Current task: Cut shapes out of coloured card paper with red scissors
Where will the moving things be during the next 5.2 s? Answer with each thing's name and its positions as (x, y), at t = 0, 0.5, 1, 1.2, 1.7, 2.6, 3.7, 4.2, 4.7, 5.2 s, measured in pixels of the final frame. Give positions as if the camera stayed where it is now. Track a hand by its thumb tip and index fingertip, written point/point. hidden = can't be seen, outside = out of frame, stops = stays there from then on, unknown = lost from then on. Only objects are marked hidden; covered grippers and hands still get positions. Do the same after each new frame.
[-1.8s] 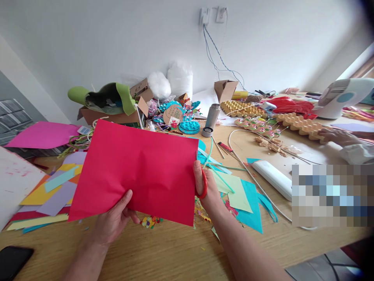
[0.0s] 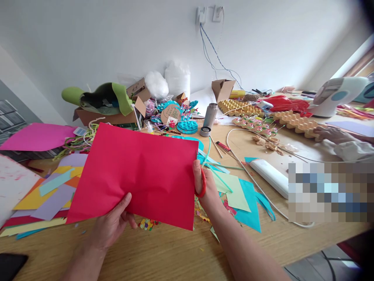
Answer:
red card sheet: (137, 176) (137, 176) (137, 176) (138, 177) (139, 177) (140, 178) (138, 177) (97, 166) (68, 180) (62, 195)
red-handled scissors: (202, 176) (203, 174) (203, 174) (203, 173) (205, 173) (204, 172) (206, 171) (193, 172) (201, 168) (185, 193)
left hand: (137, 196)/(131, 195) (137, 197)/(131, 199) (137, 197)/(131, 198) (137, 197)/(132, 196) (138, 197)/(133, 197) (138, 198)/(131, 198) (137, 197)/(130, 198) (103, 188)/(95, 179) (88, 192)/(78, 184) (66, 190)/(83, 183)
right hand: (191, 160)/(193, 181) (192, 159)/(194, 179) (195, 158)/(194, 180) (194, 158)/(194, 179) (194, 159)/(197, 179) (195, 157)/(195, 177) (198, 155)/(195, 179) (197, 156)/(188, 179) (204, 153)/(190, 171) (184, 189)/(179, 192)

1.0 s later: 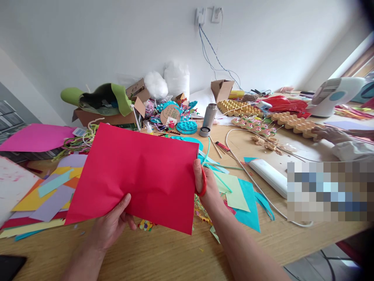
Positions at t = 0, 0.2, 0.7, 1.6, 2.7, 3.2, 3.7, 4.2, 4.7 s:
red card sheet: (137, 176) (138, 177) (138, 178) (139, 178) (138, 177) (96, 167) (67, 181) (61, 195) (62, 201)
red-handled scissors: (202, 174) (203, 173) (204, 173) (204, 172) (205, 171) (193, 172) (200, 168) (184, 193) (184, 187)
thin red card strip: hidden hidden hidden hidden hidden hidden (168, 197) (168, 197) (172, 183)
left hand: (136, 197)/(130, 198) (136, 197)/(131, 197) (138, 197)/(132, 198) (137, 199)/(131, 199) (136, 198)/(129, 198) (103, 188)/(95, 180) (87, 193)/(77, 185) (65, 191)/(82, 183) (90, 184)/(110, 184)
right hand: (194, 159)/(193, 181) (193, 159)/(193, 179) (193, 159)/(196, 179) (194, 158)/(195, 177) (197, 155)/(194, 179) (196, 156)/(188, 180) (203, 153)/(190, 172) (184, 190)/(178, 192) (184, 183)/(178, 185)

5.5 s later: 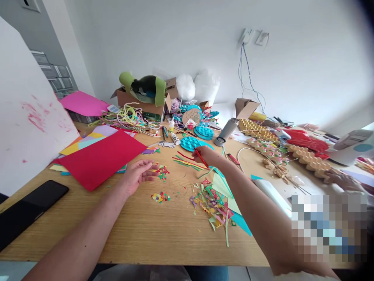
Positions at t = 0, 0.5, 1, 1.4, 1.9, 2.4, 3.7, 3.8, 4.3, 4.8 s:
red-handled scissors: (200, 156) (195, 157) (204, 157) (208, 157) (211, 154) (206, 163) (210, 141) (210, 142) (227, 144) (204, 154)
thin red card strip: (187, 157) (182, 161) (191, 164) (190, 166) (185, 150) (181, 143) (190, 153) (190, 152) (190, 154) (189, 159)
left hand: (154, 164)/(155, 163) (176, 163)/(178, 156) unknown
right hand: (197, 160)/(194, 159) (193, 164)/(187, 162) (199, 163)/(197, 164) (198, 162)/(201, 167) (204, 156)/(204, 158) (207, 165)/(204, 164) (207, 138)/(206, 136) (209, 138)/(209, 137) (213, 142)/(217, 141) (193, 165)/(200, 162)

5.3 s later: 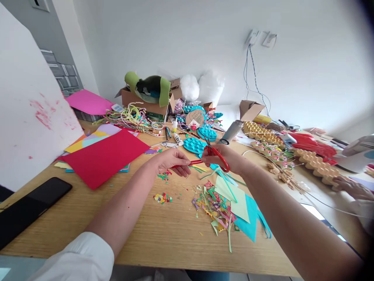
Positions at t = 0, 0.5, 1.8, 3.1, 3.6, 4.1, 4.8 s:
red-handled scissors: (214, 154) (223, 153) (214, 150) stops
thin red card strip: (195, 162) (196, 156) (194, 149) stops
left hand: (195, 162)/(191, 167) (187, 157)/(188, 155) (192, 140)/(195, 150) (196, 144)/(192, 147) (193, 144)/(190, 146) stops
right hand: (200, 162)/(205, 163) (206, 157)/(210, 158) (197, 152)/(200, 157) (202, 158)/(204, 162) (202, 157)/(207, 165) (202, 157)/(202, 163) (203, 157)/(207, 165)

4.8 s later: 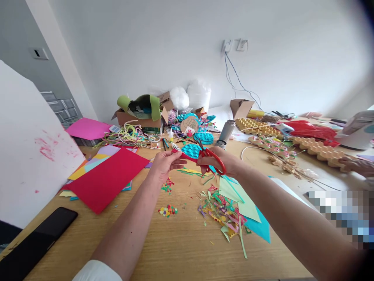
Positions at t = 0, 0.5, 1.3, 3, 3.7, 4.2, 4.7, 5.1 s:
red-handled scissors: (208, 156) (205, 168) (216, 163) (197, 182) (197, 177) (200, 178) (230, 193) (281, 220)
thin red card strip: (189, 158) (194, 171) (194, 172) (196, 165) (196, 166) (195, 168) (194, 170) (193, 172)
left hand: (185, 152)/(184, 155) (197, 174)/(197, 173) (186, 173)/(185, 175) (190, 168)/(189, 170) (191, 171)/(190, 170) (185, 165)/(181, 165) (199, 164)/(199, 166) (199, 172)/(196, 168)
right hand: (197, 163)/(203, 171) (195, 175)/(201, 180) (204, 168)/(208, 177) (184, 174)/(192, 192) (187, 168)/(193, 185) (192, 166)/(197, 186) (222, 177)/(226, 204) (278, 198)/(275, 231)

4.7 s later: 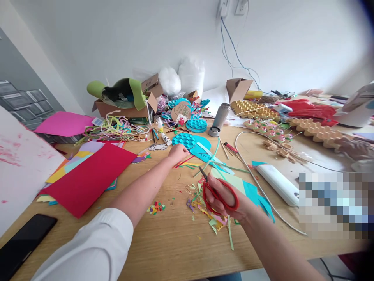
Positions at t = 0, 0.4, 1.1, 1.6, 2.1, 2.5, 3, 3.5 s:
red-handled scissors: (214, 190) (267, 214) (298, 237) (301, 247) (296, 242) (290, 240) (292, 240) (288, 237)
thin red card strip: (183, 161) (187, 163) (186, 171) (186, 171) (187, 167) stops
left hand: (189, 155)/(188, 157) (189, 163)/(185, 159) (187, 163)/(186, 162) (182, 171)/(178, 166) (179, 173)/(175, 169) (172, 169)/(173, 167) (176, 168)/(176, 166) (174, 165)/(174, 165)
right hand: (207, 172)/(210, 201) (267, 191)/(261, 225) (297, 210)/(292, 248) (297, 219)/(294, 255) (304, 221)/(289, 257) (290, 215)/(284, 254) (295, 220)/(282, 253) (293, 215)/(279, 250)

